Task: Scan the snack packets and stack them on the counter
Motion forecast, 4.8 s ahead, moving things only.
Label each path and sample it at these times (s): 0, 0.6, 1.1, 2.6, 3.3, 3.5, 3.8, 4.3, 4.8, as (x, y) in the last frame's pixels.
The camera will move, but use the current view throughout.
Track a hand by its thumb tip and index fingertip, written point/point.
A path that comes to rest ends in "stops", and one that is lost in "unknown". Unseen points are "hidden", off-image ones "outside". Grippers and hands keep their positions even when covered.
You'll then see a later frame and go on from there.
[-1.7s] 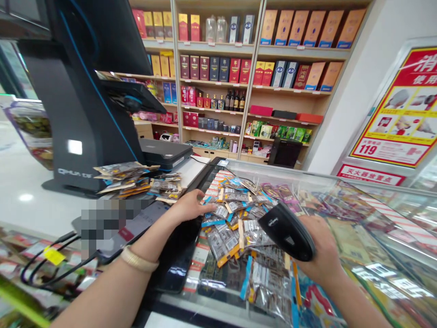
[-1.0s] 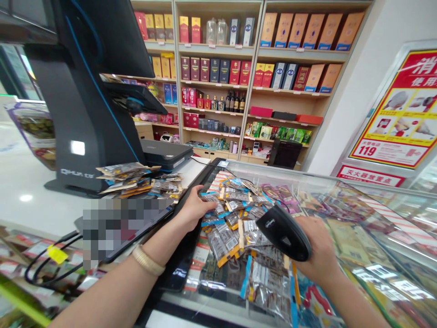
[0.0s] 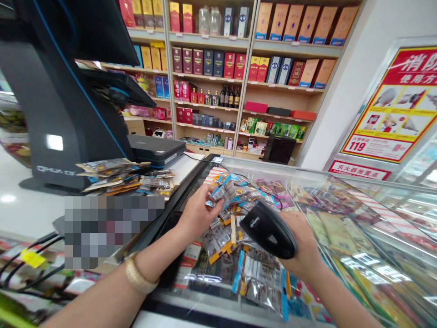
blue-edged snack packet: (221, 190) (185, 175) (158, 176) (158, 176) (158, 176) (158, 176) hidden hidden hidden
blue-edged snack packet: (204, 211) (204, 211) (205, 208) (201, 181) (222, 190) (220, 187) (173, 166) (156, 175) (156, 174)
left hand: (222, 201)/(217, 197) (184, 174)/(179, 176) (213, 214)/(209, 193) (201, 182)/(199, 181) (219, 200)/(223, 197) (218, 196)/(220, 192) (178, 171)/(177, 173) (165, 179)/(165, 171) (210, 228)/(204, 222)
right hand: (271, 237)/(267, 227) (279, 235)/(273, 225) (281, 234)/(275, 223) (281, 234)/(274, 224) (273, 235)/(268, 227) (273, 236)/(270, 226) (278, 235)/(273, 225) stops

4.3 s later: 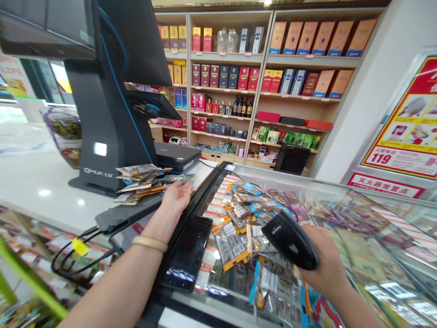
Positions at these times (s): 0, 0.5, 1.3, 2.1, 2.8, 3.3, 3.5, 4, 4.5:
black barcode scanner: (290, 240) (290, 238) (285, 236) (286, 236) (288, 236) (286, 236) (287, 236) (282, 236) (286, 237)
orange-edged snack packet: (229, 244) (232, 247) (238, 203) (181, 181) stops
orange-edged snack packet: hidden hidden hidden hidden (229, 205) (223, 193) (224, 186) (237, 198) (229, 191)
left hand: (185, 184)/(186, 176) (226, 235)/(220, 228) (230, 190)/(220, 194) (177, 177)/(176, 176) (225, 209)/(227, 199) (216, 192)/(213, 192) (215, 187)/(211, 186) (226, 195)/(227, 194) (216, 187)/(214, 182)

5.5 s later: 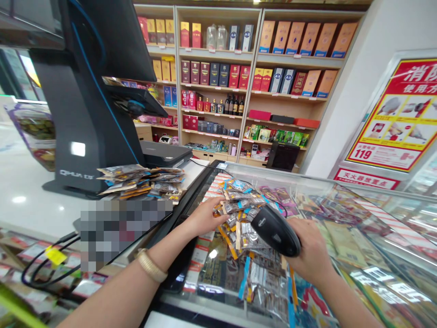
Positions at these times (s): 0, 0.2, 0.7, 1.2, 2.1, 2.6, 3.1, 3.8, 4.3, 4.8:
orange-edged snack packet: (229, 208) (228, 208) (228, 209) (227, 211) (213, 181) (230, 194) (185, 168) (159, 173) stops
cream-edged snack packet: hidden hidden hidden hidden (224, 217) (224, 217) (224, 217) (224, 217) (224, 218) (221, 196)
left hand: (228, 217)/(229, 202) (227, 218)/(228, 202) (222, 199)/(218, 192) (222, 217)/(224, 204) (202, 181)/(197, 173) (218, 192)/(214, 182) (181, 175)/(179, 174) (209, 195)/(207, 192) (221, 214)/(219, 211) (218, 203)/(217, 195)

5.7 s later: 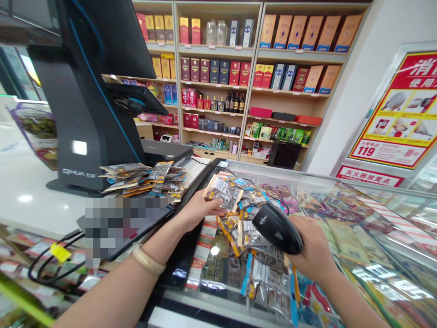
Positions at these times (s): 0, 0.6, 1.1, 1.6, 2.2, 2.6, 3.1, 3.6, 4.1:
black barcode scanner: (278, 228) (278, 229) (278, 227) (278, 227) (275, 236) (267, 244) (271, 239) (274, 237) (277, 231)
cream-edged snack packet: (224, 193) (162, 173) stops
orange-edged snack packet: hidden hidden (226, 207) (222, 204) (209, 204) (218, 212) (214, 201) (143, 160) (143, 160)
left hand: (226, 203)/(223, 196) (192, 174)/(187, 171) (222, 211)/(226, 201) (223, 202)/(220, 200) (210, 185)/(206, 187) (225, 192)/(220, 194) (209, 183)/(205, 186) (187, 176)/(182, 171) (228, 226)/(221, 219)
right hand: (286, 237)/(280, 228) (286, 237)/(279, 227) (286, 237)/(280, 227) (285, 237)/(280, 227) (282, 243)/(275, 232) (275, 250)/(270, 244) (276, 248)/(270, 236) (282, 244)/(274, 233) (284, 239)/(278, 229)

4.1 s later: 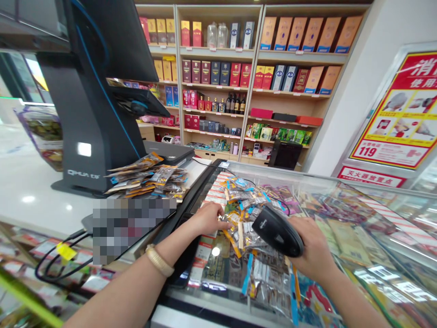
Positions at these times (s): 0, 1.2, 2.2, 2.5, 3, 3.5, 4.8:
orange-edged snack packet: (231, 224) (226, 198) (160, 168) stops
cream-edged snack packet: hidden (251, 235) (251, 235) (251, 235) (251, 235) (238, 211) (186, 167)
left hand: (229, 226)/(222, 220) (224, 205)/(227, 200) (175, 177)/(164, 168) (204, 185)/(201, 181) (240, 231)/(246, 224) (230, 211)/(226, 206) (194, 176)/(183, 183)

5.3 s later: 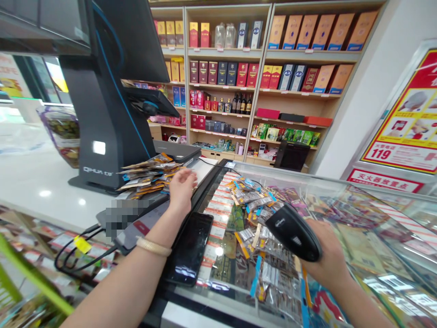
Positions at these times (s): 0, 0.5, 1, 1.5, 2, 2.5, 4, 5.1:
orange-edged snack packet: (246, 241) (248, 243) (236, 211) (243, 192) (233, 182) (193, 185) (185, 181) hidden
cream-edged snack packet: hidden hidden hidden hidden hidden (243, 195) (236, 191) (194, 162)
left hand: (198, 175)/(192, 175) (251, 257)/(242, 235) (234, 212)/(223, 209) (235, 206)/(227, 207) (231, 197)/(221, 199) (199, 186)/(196, 183) (235, 201)/(225, 197) (202, 172)/(200, 176)

